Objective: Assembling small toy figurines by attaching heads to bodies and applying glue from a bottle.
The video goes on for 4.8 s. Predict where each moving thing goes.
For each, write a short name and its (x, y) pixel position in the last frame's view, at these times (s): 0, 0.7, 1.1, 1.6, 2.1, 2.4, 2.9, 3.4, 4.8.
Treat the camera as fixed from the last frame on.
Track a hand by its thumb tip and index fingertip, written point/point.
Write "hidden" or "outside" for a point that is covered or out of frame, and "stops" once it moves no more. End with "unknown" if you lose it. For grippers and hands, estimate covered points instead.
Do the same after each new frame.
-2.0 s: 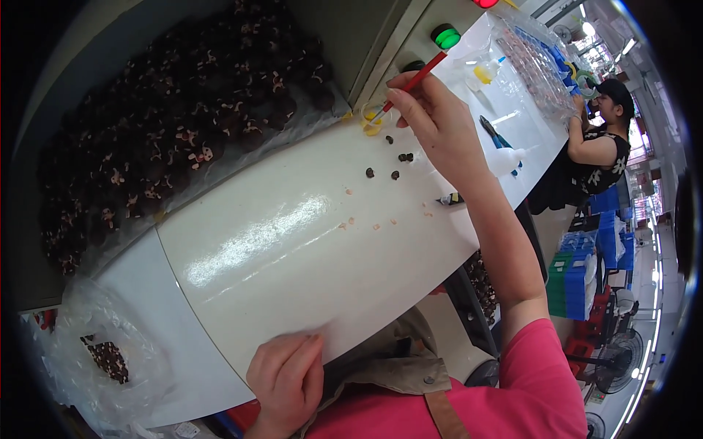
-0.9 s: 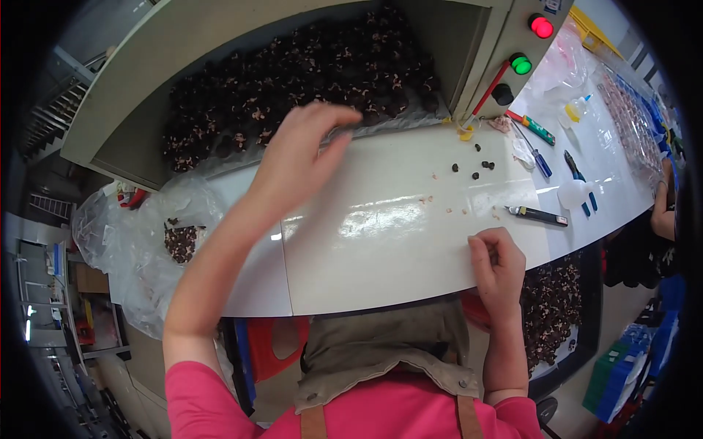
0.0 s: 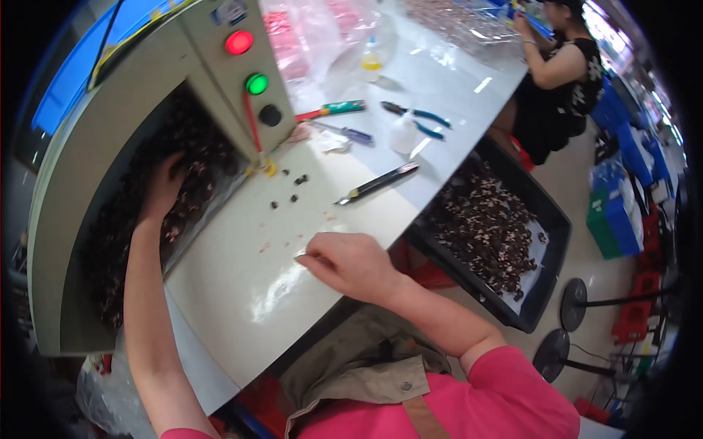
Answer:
brown monkey figurine: hidden (162, 202) (333, 372) (332, 361) stops
left hand: (178, 167)/(177, 150) (156, 207)/(151, 183) (312, 371)/(323, 344) (316, 359)/(324, 343) stops
right hand: (304, 259)/(317, 256) (304, 266)/(313, 261) (339, 336)/(339, 323) (345, 373)/(341, 354) (341, 369)/(339, 354) (341, 367)/(340, 355) (344, 367)/(342, 355) (348, 366)/(344, 355) (347, 365)/(347, 352)

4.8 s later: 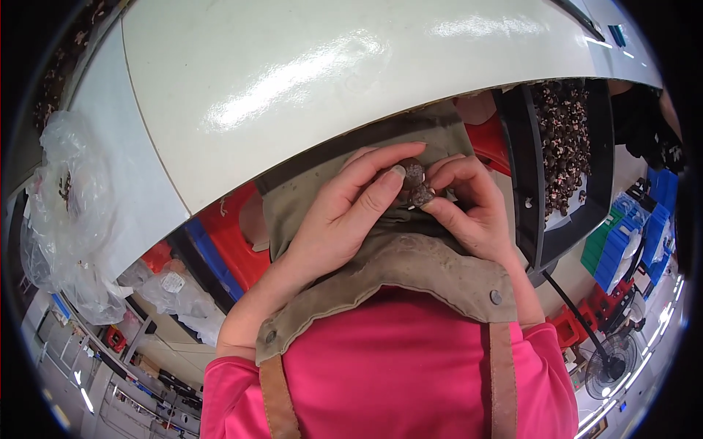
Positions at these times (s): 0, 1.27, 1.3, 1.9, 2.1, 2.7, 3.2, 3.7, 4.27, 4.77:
brown monkey figurine: (415, 185) (414, 185) (413, 186) (430, 186) (400, 187) (378, 193) (375, 209) (364, 211) (353, 217) (367, 214)
white needle-tip glue bottle: hidden hidden hidden hidden hidden hidden (606, 199) (515, 246) (496, 239) (480, 233)
left hand: (395, 176)/(413, 149) (392, 170)/(411, 165) (392, 171)/(409, 165) (407, 175)/(422, 158) (423, 205)/(422, 147) (405, 213)/(403, 144) (385, 239)/(391, 175) (376, 241)/(377, 176) (367, 248)/(367, 183) (382, 246)/(377, 185)

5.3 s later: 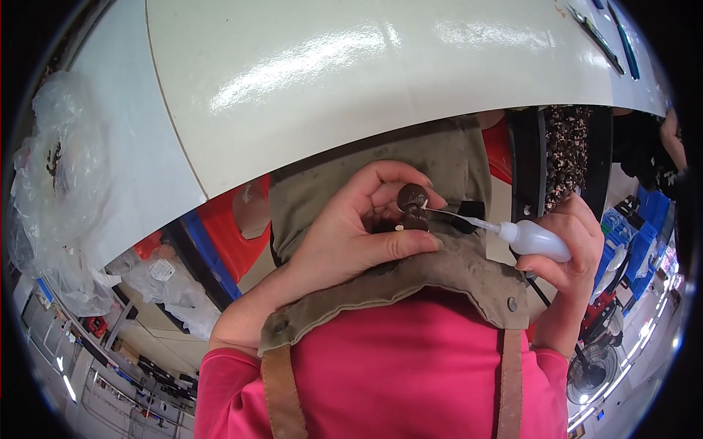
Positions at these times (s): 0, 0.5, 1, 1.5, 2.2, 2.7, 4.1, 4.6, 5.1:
brown monkey figurine: (413, 209) (411, 207) (413, 207) (413, 211) (421, 196) (415, 202) (461, 215) (511, 85) (486, 45)
white needle-tip glue bottle: (536, 240) (535, 239) (535, 243) (535, 247) (588, 234) hidden hidden hidden hidden
left hand: (430, 246)/(425, 179) (428, 244)/(423, 178) (427, 243)/(425, 178) (427, 250)/(426, 183) (438, 241)/(438, 165) (421, 236)/(424, 166) (479, 219)/(442, 145) unknown

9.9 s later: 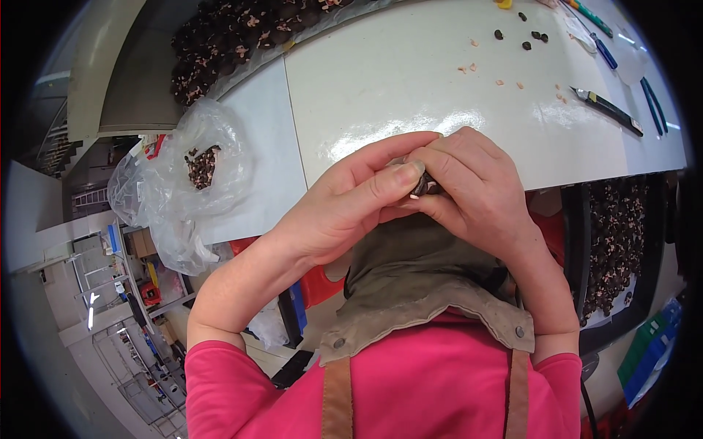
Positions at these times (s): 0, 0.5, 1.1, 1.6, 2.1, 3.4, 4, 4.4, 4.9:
brown monkey figurine: (423, 183) (410, 186) (423, 178) (422, 191) (436, 254) (445, 258) (434, 261) (432, 256) (432, 252)
left hand: (415, 161)/(432, 139) (396, 177)/(411, 142) (408, 170)/(425, 136) (427, 200)/(433, 154) (434, 274)/(444, 221) (443, 275)/(444, 228) (425, 260)/(434, 219) (418, 246)/(436, 220) (413, 240)/(438, 220)
right hand: (412, 202)/(420, 159) (411, 208)/(428, 174) (422, 198)/(434, 194) (504, 259)/(537, 226) unknown

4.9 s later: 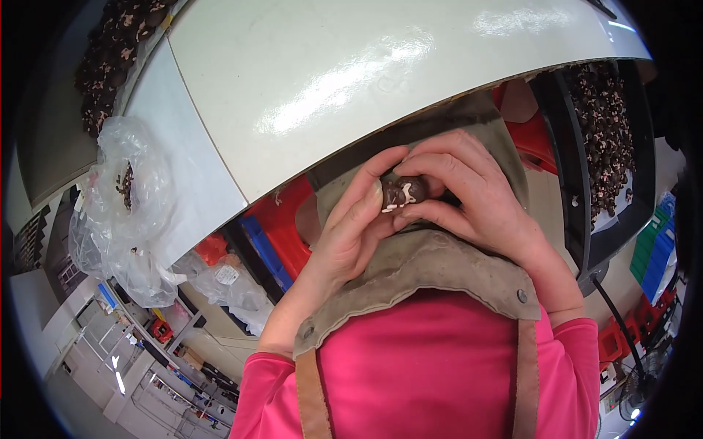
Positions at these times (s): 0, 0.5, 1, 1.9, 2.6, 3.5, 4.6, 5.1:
brown monkey figurine: (404, 193) (404, 184) (402, 187) (407, 188) (538, 124) hidden hidden hidden
left hand: (372, 184)/(399, 149) (370, 177)/(401, 140) (369, 179)/(397, 139) (396, 204)/(389, 139) (394, 191)/(391, 142) unknown
right hand: (415, 210)/(411, 170) (413, 205)/(407, 161) (416, 204)/(401, 163) (415, 213)/(399, 158) (539, 143)/(547, 106) (303, 64)/(295, 55) (387, 192)/(393, 168) (380, 199)/(389, 173)

